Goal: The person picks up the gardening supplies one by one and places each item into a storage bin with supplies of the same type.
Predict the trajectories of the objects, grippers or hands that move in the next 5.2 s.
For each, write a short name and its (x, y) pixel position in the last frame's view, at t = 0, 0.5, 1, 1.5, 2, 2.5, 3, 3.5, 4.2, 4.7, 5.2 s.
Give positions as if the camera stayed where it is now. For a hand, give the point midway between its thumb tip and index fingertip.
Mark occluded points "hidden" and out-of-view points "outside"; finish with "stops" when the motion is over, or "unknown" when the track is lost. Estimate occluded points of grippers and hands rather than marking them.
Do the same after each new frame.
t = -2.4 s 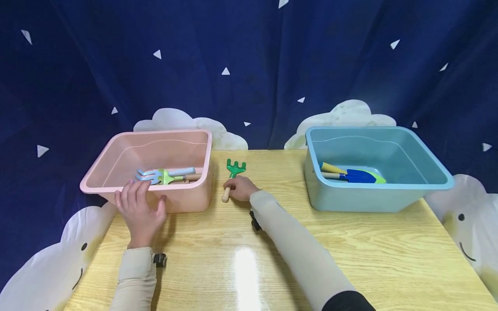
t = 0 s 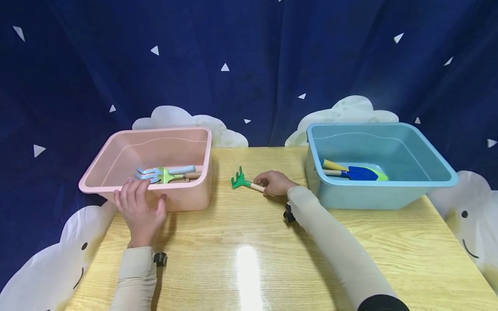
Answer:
small green rake with a pale wooden handle: (249, 184) (251, 189) (252, 194) (252, 194) (252, 195) (252, 195) (253, 193) (250, 188) (249, 164) (245, 149) (239, 142)
right hand: (262, 188) (262, 190) (263, 196) (263, 196) (262, 196) (262, 197) (263, 196) (261, 191) (259, 168) (255, 155) (250, 148)

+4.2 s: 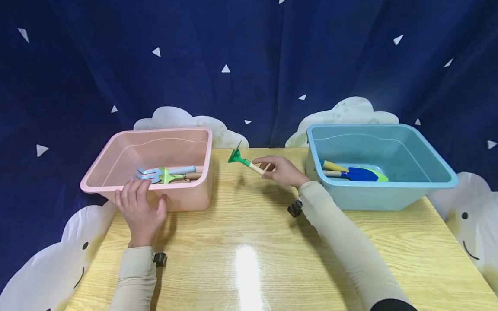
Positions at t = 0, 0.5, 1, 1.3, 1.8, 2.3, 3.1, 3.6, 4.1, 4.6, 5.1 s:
small green rake with a pale wooden handle: (249, 164) (245, 150) (239, 143) (236, 138) (229, 134) (210, 125) (193, 134) (182, 142) (179, 146) (175, 143) (177, 142)
right hand: (260, 169) (255, 155) (251, 148) (247, 145) (240, 141) (224, 132) (207, 141) (197, 147) (194, 151) (190, 147) (190, 147)

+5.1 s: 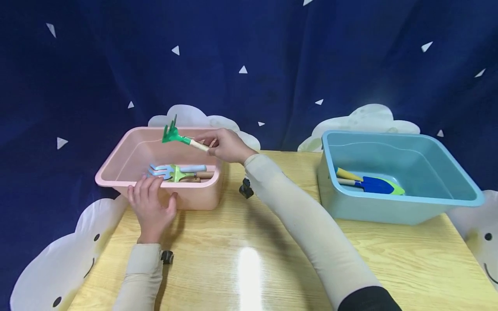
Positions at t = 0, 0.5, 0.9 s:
small green rake with a pale wooden handle: (191, 142) (185, 137) (181, 137)

